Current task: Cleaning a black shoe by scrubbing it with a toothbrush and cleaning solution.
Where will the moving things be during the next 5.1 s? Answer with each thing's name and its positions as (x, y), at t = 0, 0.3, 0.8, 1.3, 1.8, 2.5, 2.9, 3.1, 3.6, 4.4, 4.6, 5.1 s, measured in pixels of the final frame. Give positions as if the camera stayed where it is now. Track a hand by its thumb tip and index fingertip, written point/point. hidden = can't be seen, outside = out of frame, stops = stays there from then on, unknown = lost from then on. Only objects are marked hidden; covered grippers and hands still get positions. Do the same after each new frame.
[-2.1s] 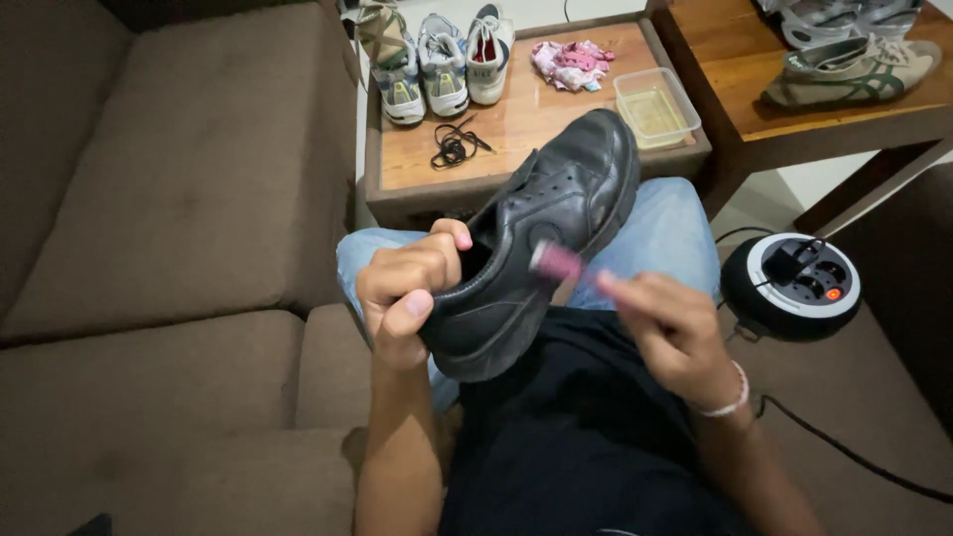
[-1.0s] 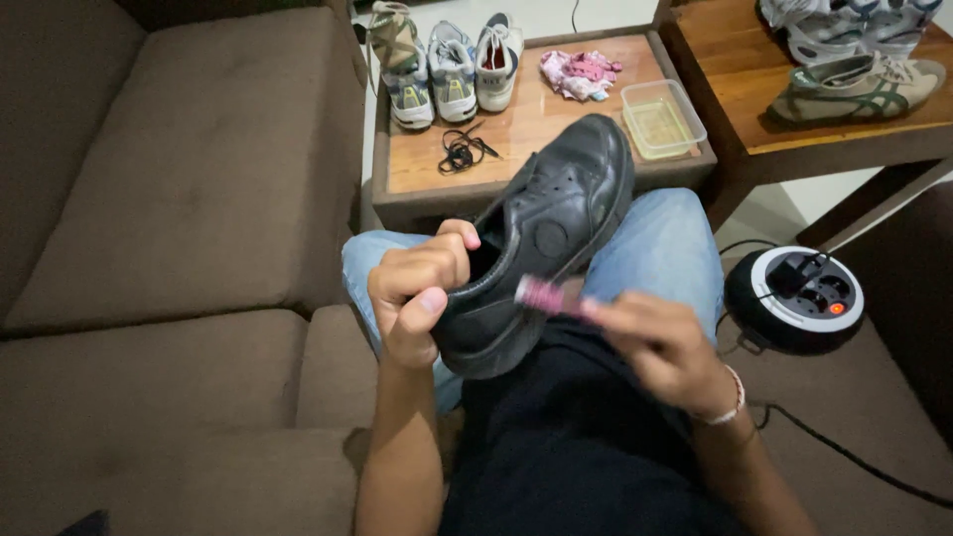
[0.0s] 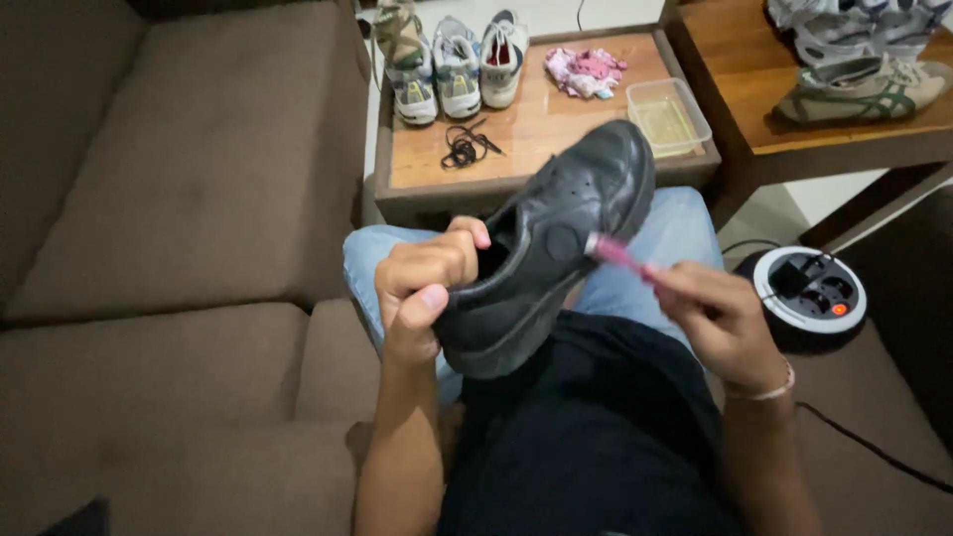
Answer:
pink toothbrush: (637, 266) (639, 236) (618, 258) (614, 255) (595, 265) (638, 247) (638, 273) (635, 273) (585, 314) (641, 255) (658, 239) (611, 277)
right hand: (672, 279)/(651, 255) (656, 279)/(637, 249) (639, 292)/(619, 265) (631, 299)/(608, 274) (620, 311)/(595, 286) (657, 278)/(639, 246) (675, 290)/(653, 264) (665, 298)/(647, 266) (622, 319)/(599, 297) (672, 288)/(655, 253) (679, 288)/(663, 257) (641, 306)/(619, 279)

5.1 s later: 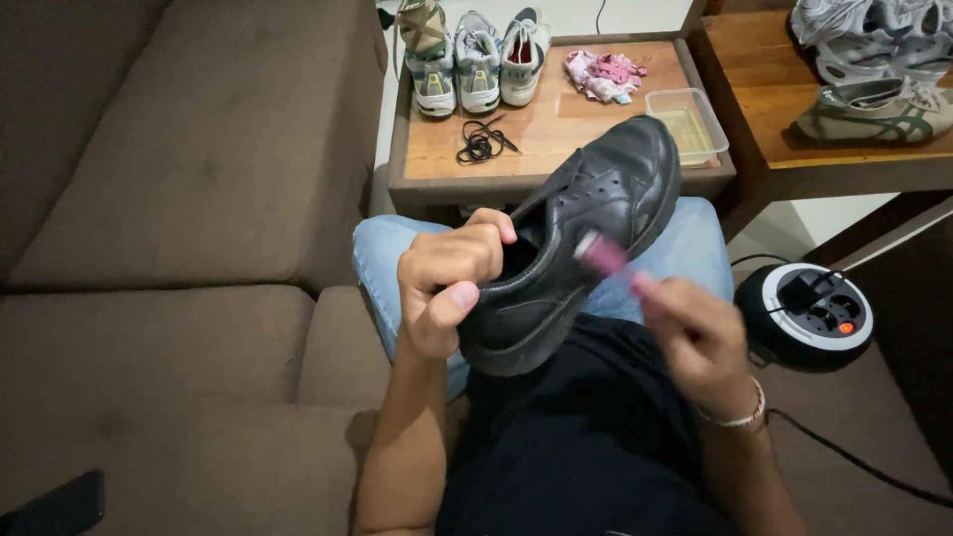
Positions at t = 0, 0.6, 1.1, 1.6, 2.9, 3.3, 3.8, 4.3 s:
black leather shoe: (570, 246) (571, 245) (572, 244) (577, 249) (575, 243) (577, 240) (505, 208) (503, 226)
pink toothbrush: (628, 277) (665, 276) (637, 284) (644, 271) (613, 314) (652, 245) (696, 176) (697, 152)
left hand: (473, 285)/(464, 312) (474, 285)/(460, 308) (466, 286)/(461, 311) (470, 289)/(465, 312) (472, 282)/(464, 307) (478, 282)/(470, 308) (431, 229)/(428, 268) (442, 229)/(430, 259)
right hand: (656, 308)/(637, 280) (692, 302)/(677, 273) (660, 322)/(641, 296) (656, 316)/(643, 285) (648, 322)/(630, 305) (658, 299)/(646, 262) (698, 224)/(703, 179) (698, 177)/(693, 154)

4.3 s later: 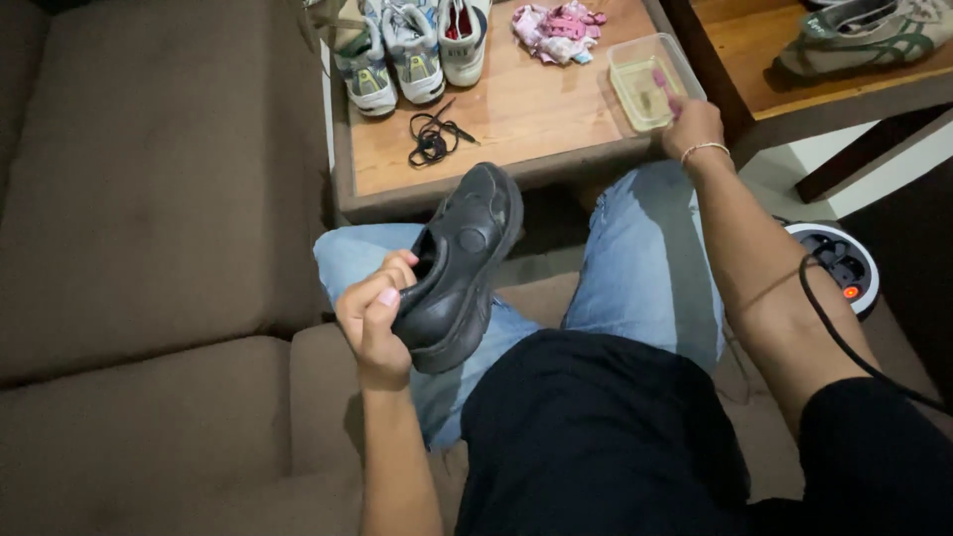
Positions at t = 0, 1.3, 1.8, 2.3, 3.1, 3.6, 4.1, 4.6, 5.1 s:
black leather shoe: (460, 265) (507, 284) (502, 284) (505, 283) (517, 288) stops
pink toothbrush: (672, 98) (570, 277) (604, 225) (618, 229) (633, 233) (637, 235) (626, 258) (631, 247) (608, 256)
left hand: (389, 287)/(385, 320) (422, 346)/(426, 361) (412, 340)/(421, 358) (405, 349)/(413, 364) (409, 364)/(414, 376) (407, 368)/(412, 379) (405, 370)/(408, 381) (412, 371)/(414, 379) (414, 364)/(415, 375)
right hand: (676, 128)/(667, 101) (600, 303)/(579, 280) (620, 275)/(600, 248) (638, 274)/(618, 247) (654, 279)/(631, 254) (655, 278)/(639, 250) (652, 293)/(632, 270) (654, 291)/(635, 267) (633, 297)/(610, 271)

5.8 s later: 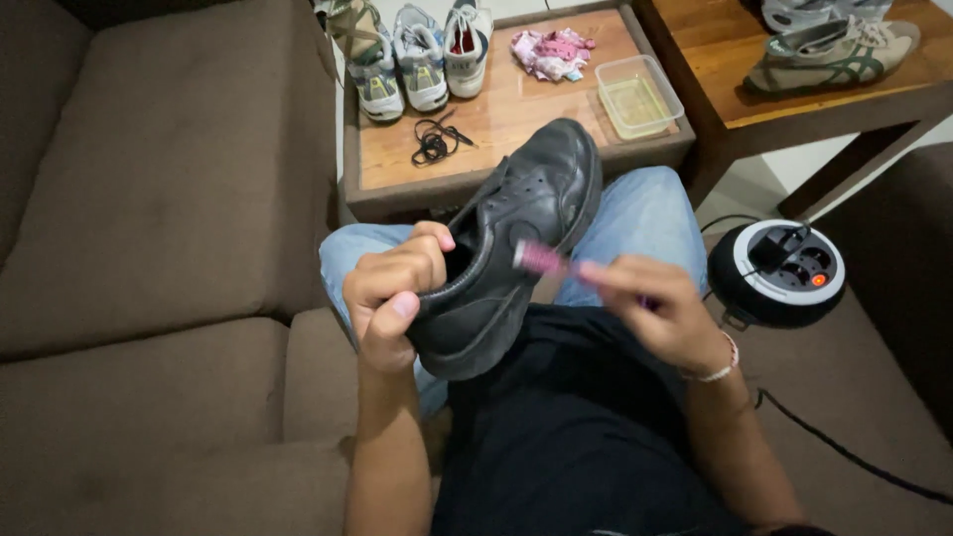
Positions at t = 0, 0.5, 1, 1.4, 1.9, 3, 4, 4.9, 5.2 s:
black leather shoe: (506, 249) (502, 251) (497, 242) (491, 234) (496, 237) (506, 250) (510, 249) stops
pink toothbrush: (572, 270) (587, 253) (565, 279) (566, 263) (565, 262) (597, 250) (598, 239) (602, 223) (626, 177)
left hand: (412, 298)/(414, 322) (413, 295)/(413, 322) (393, 292)/(404, 318) (385, 287)/(397, 316) (402, 285)/(412, 315) (419, 289)/(420, 318) (426, 293)/(422, 320) (428, 291)/(426, 320) (437, 282)/(431, 313)
right hand: (608, 274)/(588, 254) (617, 260)/(598, 238) (601, 282)/(579, 265) (588, 299)/(569, 278) (586, 294)/(564, 275) (630, 264)/(604, 240) (631, 264)/(607, 236) (631, 270)/(607, 237) (643, 218)/(631, 180)

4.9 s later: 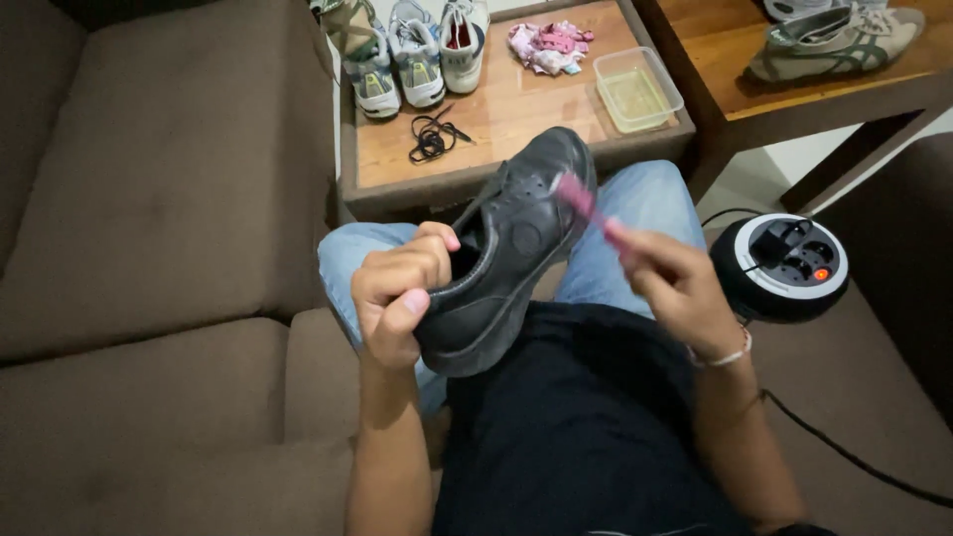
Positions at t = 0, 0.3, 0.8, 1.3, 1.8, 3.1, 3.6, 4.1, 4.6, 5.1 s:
black leather shoe: (506, 250) (511, 245) (490, 228) (484, 222) (492, 250) (522, 265) (530, 275) (529, 277) (515, 267) (510, 258)
pink toothbrush: (600, 220) (625, 173) (649, 112) (638, 73) (570, 281) (598, 262) (609, 248) (624, 213) (620, 218) (608, 217)
left hand: (423, 292)/(422, 321) (433, 283)/(427, 314) (431, 248)/(416, 283) (421, 250)/(407, 284) (413, 322)/(409, 342) (454, 354)/(414, 370) (469, 364)/(423, 379) (470, 354)/(424, 373) (460, 345)/(430, 367) (452, 337)/(424, 362)
right hand: (630, 268)/(606, 235) (643, 215)/(630, 177) (661, 132)/(647, 107) (645, 115)/(636, 81) (620, 274)/(597, 264) (638, 274)/(613, 253) (646, 258)/(620, 233) (657, 242)/(635, 214) (649, 248)/(627, 221) (634, 256)/(615, 227)

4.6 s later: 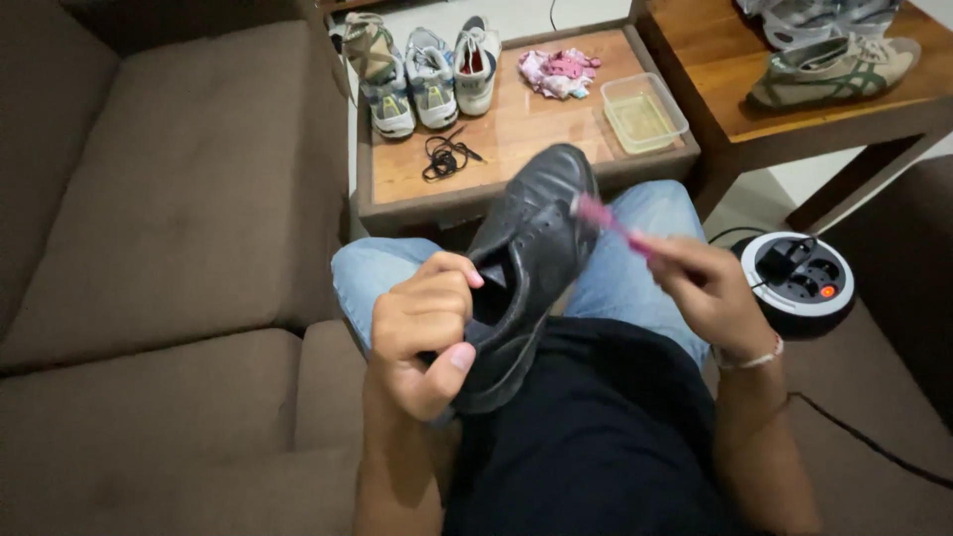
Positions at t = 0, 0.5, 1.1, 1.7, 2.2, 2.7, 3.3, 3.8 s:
black leather shoe: (523, 274) (519, 266) (448, 229) (414, 258) (448, 229) (461, 218) (433, 212) (537, 208)
pink toothbrush: (622, 232) (611, 231) (637, 182) (653, 143) (534, 250) (511, 234) (598, 233) (661, 131)
left hand: (471, 346)/(442, 369) (464, 339)/(436, 364) (403, 259)/(406, 299) (354, 257)/(373, 250) (380, 225)/(395, 217) (412, 220)/(408, 208) (340, 230)/(353, 212) (465, 258)/(436, 210)
right hand: (651, 261)/(629, 234) (637, 268)/(617, 240) (653, 214)/(641, 179) (664, 162)/(654, 138) (575, 261)/(549, 240) (560, 266)/(530, 245) (591, 281)/(613, 232) (653, 219)/(649, 146)

